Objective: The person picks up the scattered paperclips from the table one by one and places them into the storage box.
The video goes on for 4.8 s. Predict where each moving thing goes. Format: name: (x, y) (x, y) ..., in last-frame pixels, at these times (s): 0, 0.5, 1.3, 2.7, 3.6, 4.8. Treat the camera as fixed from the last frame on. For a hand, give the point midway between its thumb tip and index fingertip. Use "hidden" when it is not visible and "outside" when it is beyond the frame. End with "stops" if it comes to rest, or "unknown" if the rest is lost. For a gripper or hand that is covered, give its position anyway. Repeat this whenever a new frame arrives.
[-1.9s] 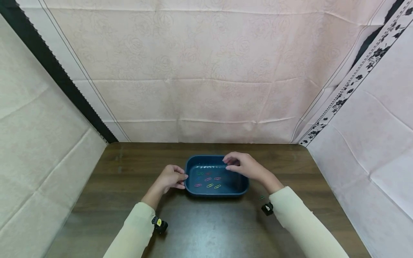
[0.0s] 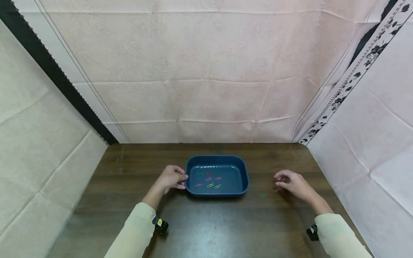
red paperclip: (276, 183) (276, 183) (274, 184) (261, 168) (235, 164) (218, 171)
right hand: (274, 181) (273, 184) (273, 184) (260, 168) (236, 163) (216, 171)

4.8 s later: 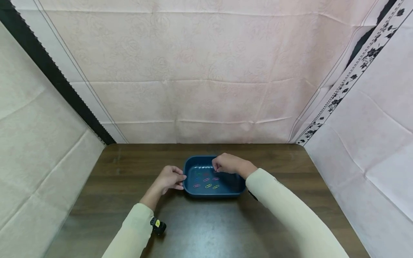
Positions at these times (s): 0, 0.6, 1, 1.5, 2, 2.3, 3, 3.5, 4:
right hand: (214, 172) (214, 174) (216, 174) (215, 175) (215, 175) (216, 173) (224, 167) (235, 169) (249, 173)

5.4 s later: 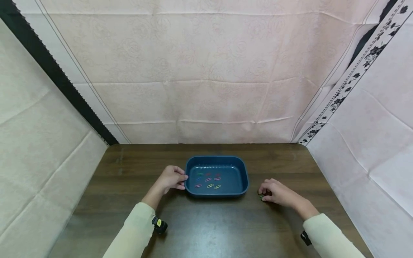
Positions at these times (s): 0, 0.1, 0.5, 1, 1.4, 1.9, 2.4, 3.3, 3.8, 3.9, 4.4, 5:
green paperclip: (261, 196) (261, 196) (262, 197) (261, 197) (261, 197) (261, 192) (261, 180) (245, 168) (236, 169) (234, 170) (228, 174) (225, 180)
right hand: (259, 197) (259, 197) (260, 197) (260, 198) (259, 197) (260, 192) (259, 180) (244, 167) (234, 170) (233, 170) (227, 175) (224, 181)

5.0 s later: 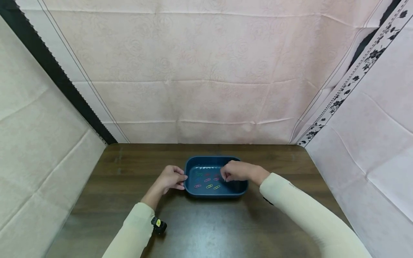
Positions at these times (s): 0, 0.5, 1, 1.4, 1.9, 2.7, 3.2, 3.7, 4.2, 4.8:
right hand: (224, 181) (222, 184) (222, 186) (222, 187) (222, 187) (221, 179) (225, 175) (238, 172) (254, 175) (265, 187)

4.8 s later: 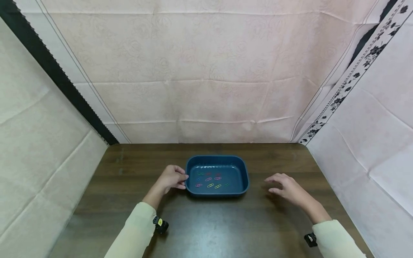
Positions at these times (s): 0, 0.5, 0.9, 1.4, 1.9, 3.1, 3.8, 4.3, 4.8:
red paperclip: (270, 190) (270, 190) (269, 191) (269, 191) (269, 191) (259, 174) (247, 169) (237, 164) (228, 164)
right hand: (266, 186) (267, 191) (266, 192) (268, 193) (267, 193) (257, 175) (246, 169) (237, 165) (227, 165)

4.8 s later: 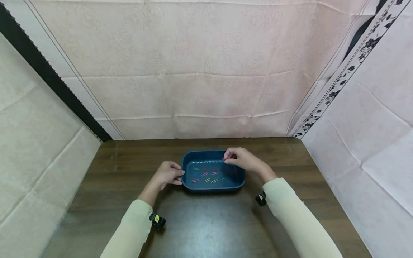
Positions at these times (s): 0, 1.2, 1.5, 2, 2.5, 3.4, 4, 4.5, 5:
red paperclip: (225, 160) (222, 173) stops
right hand: (223, 161) (220, 174) (220, 175) (219, 172) (220, 164) (234, 160) (251, 165) (264, 172) (270, 180)

